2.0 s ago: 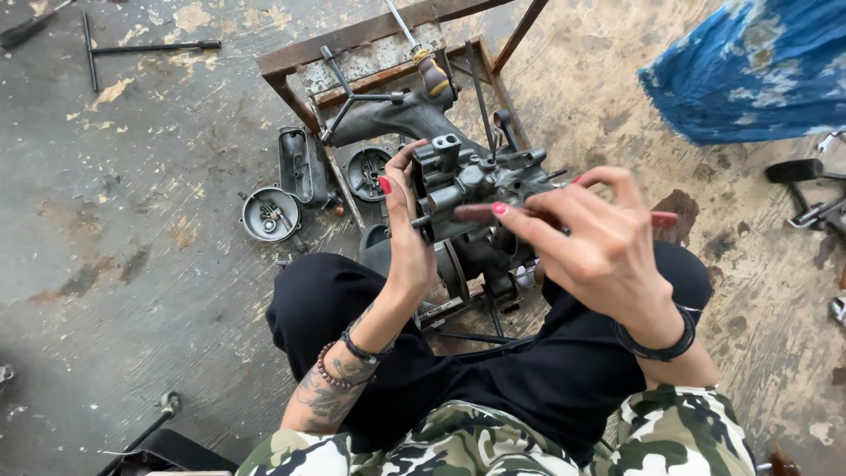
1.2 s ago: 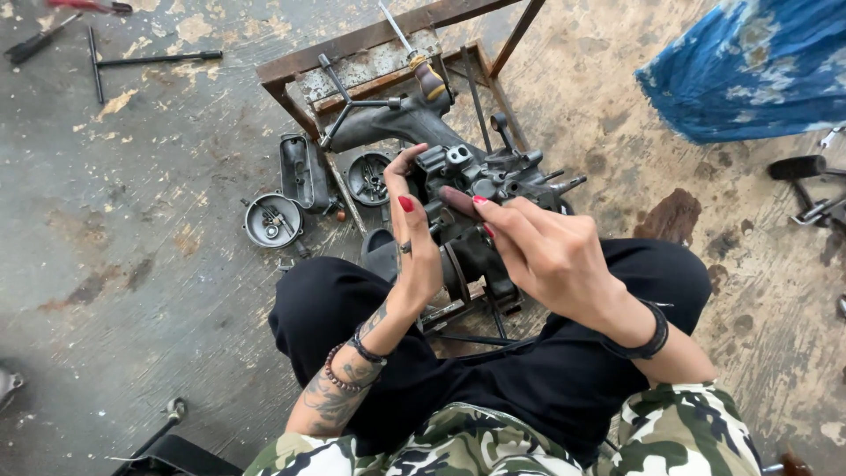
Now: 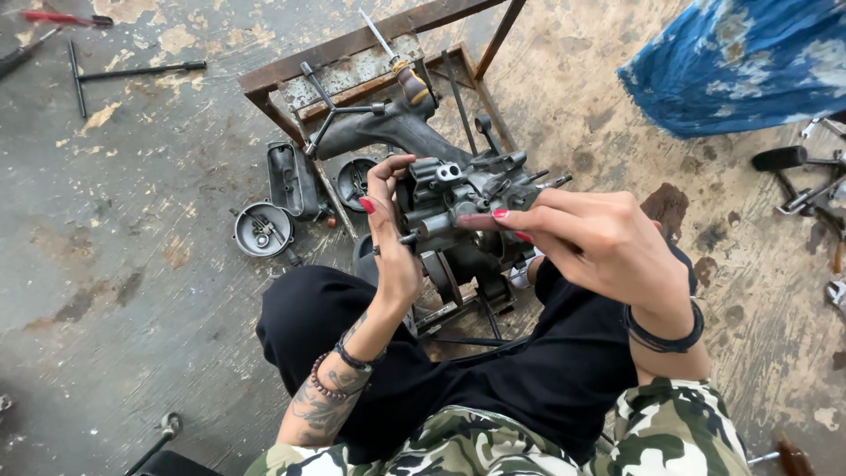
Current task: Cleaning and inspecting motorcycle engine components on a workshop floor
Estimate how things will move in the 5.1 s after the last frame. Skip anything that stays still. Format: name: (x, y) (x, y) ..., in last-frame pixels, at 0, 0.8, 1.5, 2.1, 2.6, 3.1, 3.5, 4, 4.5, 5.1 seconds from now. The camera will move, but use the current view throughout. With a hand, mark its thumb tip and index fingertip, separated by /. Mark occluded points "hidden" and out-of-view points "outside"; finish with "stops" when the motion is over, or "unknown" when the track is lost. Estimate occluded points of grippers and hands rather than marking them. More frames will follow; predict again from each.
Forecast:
gray metal carburetor body: (436, 206) (442, 217) (445, 223) (459, 237) (457, 231) (448, 233) (447, 231) (449, 230) (454, 232) (462, 236)
red toothbrush: (545, 223) (558, 230) (563, 227) (547, 206) (554, 212) (554, 217) (556, 228) (553, 240) (546, 212) (554, 227)
left hand: (358, 199)/(405, 165) (350, 182)/(432, 170) (353, 182)/(436, 172) (369, 199)/(448, 190) (370, 195)/(448, 189) (357, 193)/(432, 185) (349, 194)/(433, 179) (344, 194)/(438, 175) (354, 198)/(442, 177) (361, 205)/(452, 187)
right hand: (527, 223)/(506, 225) (542, 224)/(521, 218) (529, 235)/(515, 214) (527, 226)/(499, 221) (528, 229)/(500, 230) (514, 233)/(501, 232) (519, 233)/(501, 231) (513, 238)/(501, 233) (519, 213)/(513, 214) (538, 233)/(528, 217)

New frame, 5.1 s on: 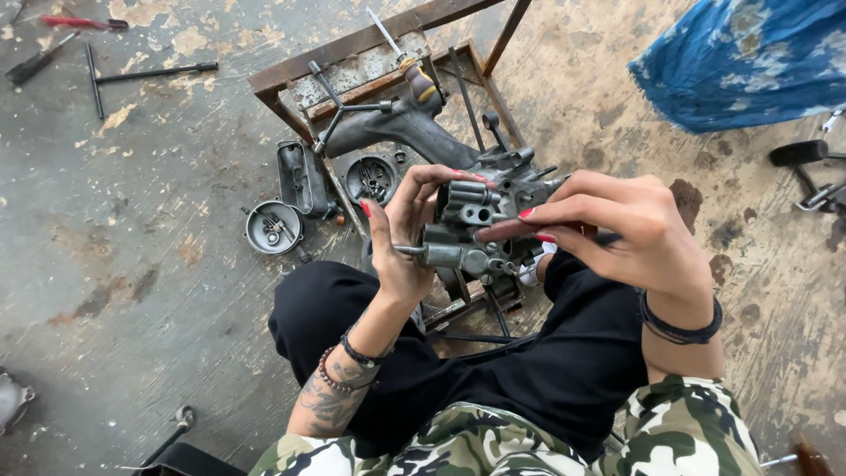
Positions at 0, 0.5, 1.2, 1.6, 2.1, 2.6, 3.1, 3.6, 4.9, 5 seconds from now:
gray metal carburetor body: (463, 233) (446, 233) (442, 234) (445, 233) (447, 232) (446, 234) (456, 232) (437, 231) (445, 233) (449, 235)
red toothbrush: (555, 223) (563, 215) (560, 232) (562, 225) (561, 227) (564, 227) (576, 229) (566, 232) stops
left hand: (363, 202)/(454, 184) (341, 197)/(441, 180) (336, 206)/(431, 185) (339, 214)/(434, 185) (339, 218)/(431, 186) (343, 225)/(433, 189) (349, 219)/(439, 187) (325, 215)/(424, 182) (339, 213)/(433, 185) (340, 213)/(434, 188)
right hand: (539, 229)/(529, 213) (540, 221)/(532, 210) (536, 233)/(528, 221) (539, 229)/(535, 219) (534, 232)/(532, 226) (543, 229)/(533, 220) (542, 234)/(534, 221) (539, 229)/(533, 233) stops

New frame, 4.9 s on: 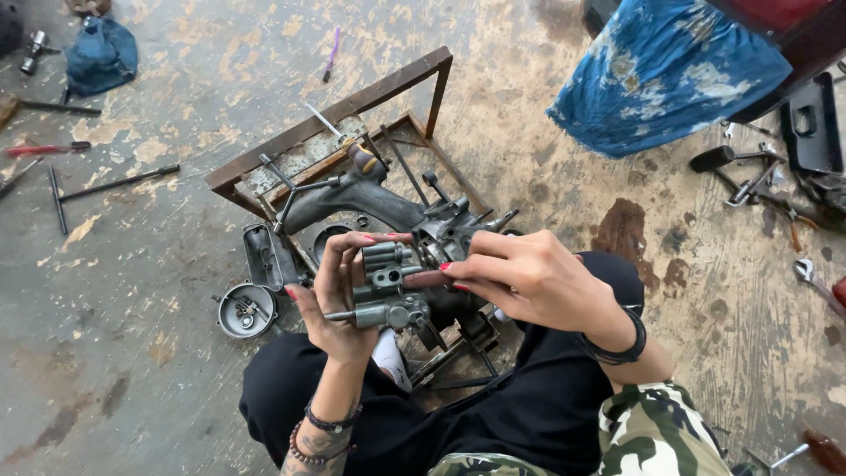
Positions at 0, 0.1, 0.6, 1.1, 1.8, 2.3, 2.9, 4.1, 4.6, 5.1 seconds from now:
gray metal carburetor body: (389, 288) (391, 290) (392, 283) (385, 285) (365, 295) (363, 291) (372, 289) (374, 278) (371, 276) (381, 274)
red toothbrush: (482, 274) (488, 272) (493, 267) (521, 253) (491, 292) (489, 301) (488, 282) (488, 284) (491, 267) (491, 232)
left hand: (286, 288)/(372, 248) (287, 288)/(372, 250) (284, 290)/(370, 246) (284, 299)/(366, 250) (256, 308)/(342, 262) (256, 296)/(339, 255) (277, 269)/(361, 245) (273, 273)/(357, 236) (278, 263)/(358, 232) (290, 251)/(373, 227)
right hand: (464, 275)/(461, 280) (466, 273)/(463, 279) (468, 267)/(464, 271) (484, 260)/(477, 250) (466, 298)/(460, 288) (465, 305)/(457, 295) (471, 288)/(461, 276) (468, 292)/(460, 281) (470, 278)/(463, 270) (455, 259)/(441, 268)

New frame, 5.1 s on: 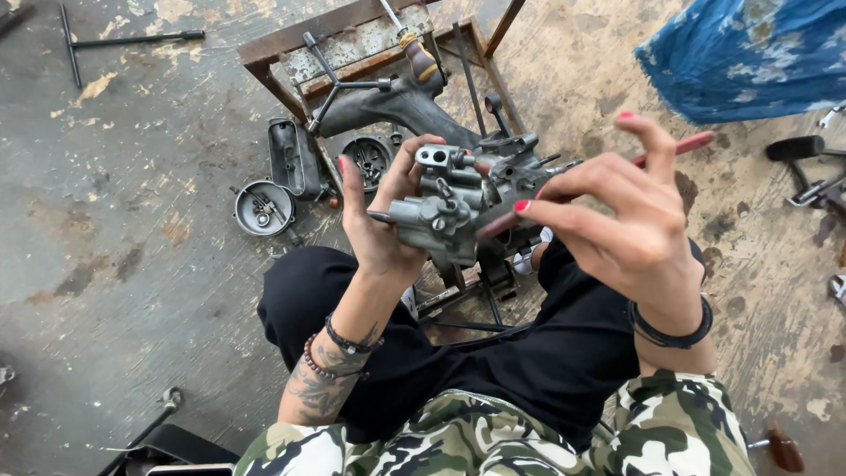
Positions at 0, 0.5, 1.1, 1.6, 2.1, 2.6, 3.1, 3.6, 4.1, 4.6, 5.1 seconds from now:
gray metal carburetor body: (439, 205) (379, 173) (228, 238) (306, 262) (322, 246) (315, 239) (321, 247) stops
red toothbrush: (595, 182) (598, 112) (577, 118) (570, 123) (567, 128) (566, 129) (558, 141) (457, 110) (382, 30) (378, 55) (391, 61)
left hand: (341, 156)/(440, 147) (284, 151)/(375, 122) (165, 254)/(200, 229) (282, 254)/(286, 256) (329, 235)/(309, 243) (322, 230)/(303, 232) (334, 245)/(311, 239) (335, 252)/(314, 242) (319, 282)/(312, 277) (303, 261)/(297, 256) (324, 193)/(301, 184)
right hand: (538, 206)/(518, 213) (575, 110)/(576, 95) (548, 119)/(550, 98) (541, 127)/(540, 105) (539, 130)/(538, 107) (550, 127)/(541, 112) (544, 137)/(536, 114) (447, 118)/(431, 111) (380, 38)/(365, 29) (376, 60)/(367, 40) (526, 106)/(529, 89)

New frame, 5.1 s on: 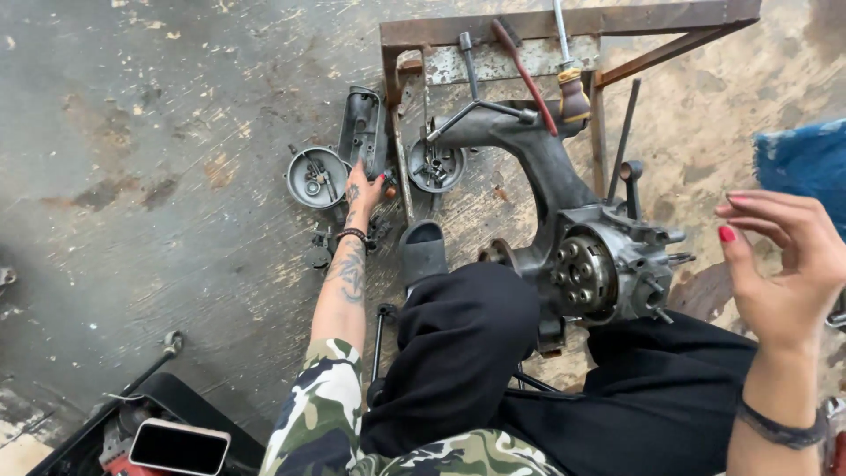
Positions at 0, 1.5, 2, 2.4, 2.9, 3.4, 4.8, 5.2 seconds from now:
gray oblong metal air box housing: (364, 132) (633, 337) (783, 340) (649, 329) (635, 378) (709, 394) (643, 331) (707, 317)
left hand: (383, 174)/(362, 156) (493, 351)/(496, 348) (647, 357)/(633, 274) (580, 387)/(592, 297) (527, 401)/(551, 301) (629, 418)/(623, 348) (563, 357)/(555, 298) (679, 334)/(685, 253)
right hand: (720, 215)/(734, 199) (755, 428)/(754, 268) outside (810, 470)/(798, 348) outside/(767, 471) (843, 459)/(787, 449) (821, 394)/(774, 409) outside/(842, 372)

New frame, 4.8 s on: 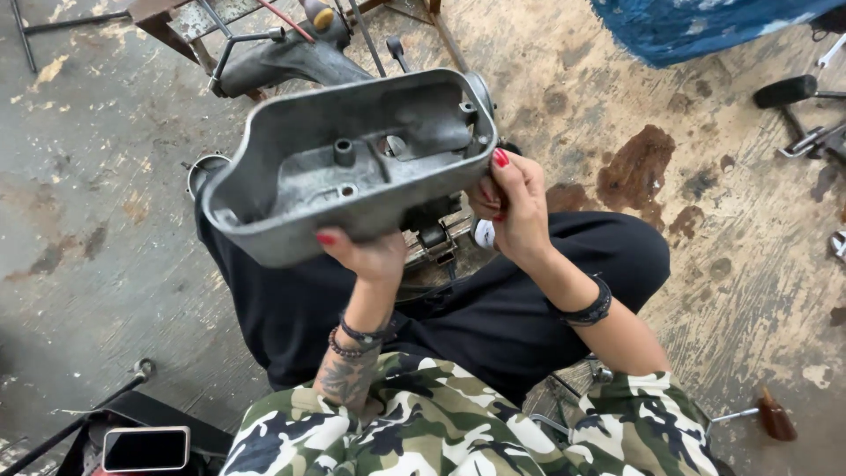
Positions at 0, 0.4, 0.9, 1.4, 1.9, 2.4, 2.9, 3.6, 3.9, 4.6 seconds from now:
gray oblong metal air box housing: (354, 165) (395, 129) (475, 137) (452, 189) (550, 99) (436, 127) (432, 133) (466, 217) (431, 130) (416, 116)
left hand: (346, 230)/(334, 184) (295, 131)/(356, 82) (415, 135)/(402, 100) (359, 151)/(406, 119) (348, 131)/(366, 111) (416, 160)/(385, 112) (418, 169)/(379, 119) (427, 236)/(445, 175) (425, 203)/(389, 137) (438, 182)/(403, 136)
right hand: (504, 154)/(491, 191) (542, 144)/(500, 123) (522, 139)/(512, 122) (486, 185)/(477, 143) (575, 90)/(570, 81) (472, 122)/(471, 110) (472, 128)/(466, 110) (463, 181)/(456, 160) (540, 130)/(564, 66) (456, 116)/(450, 75)

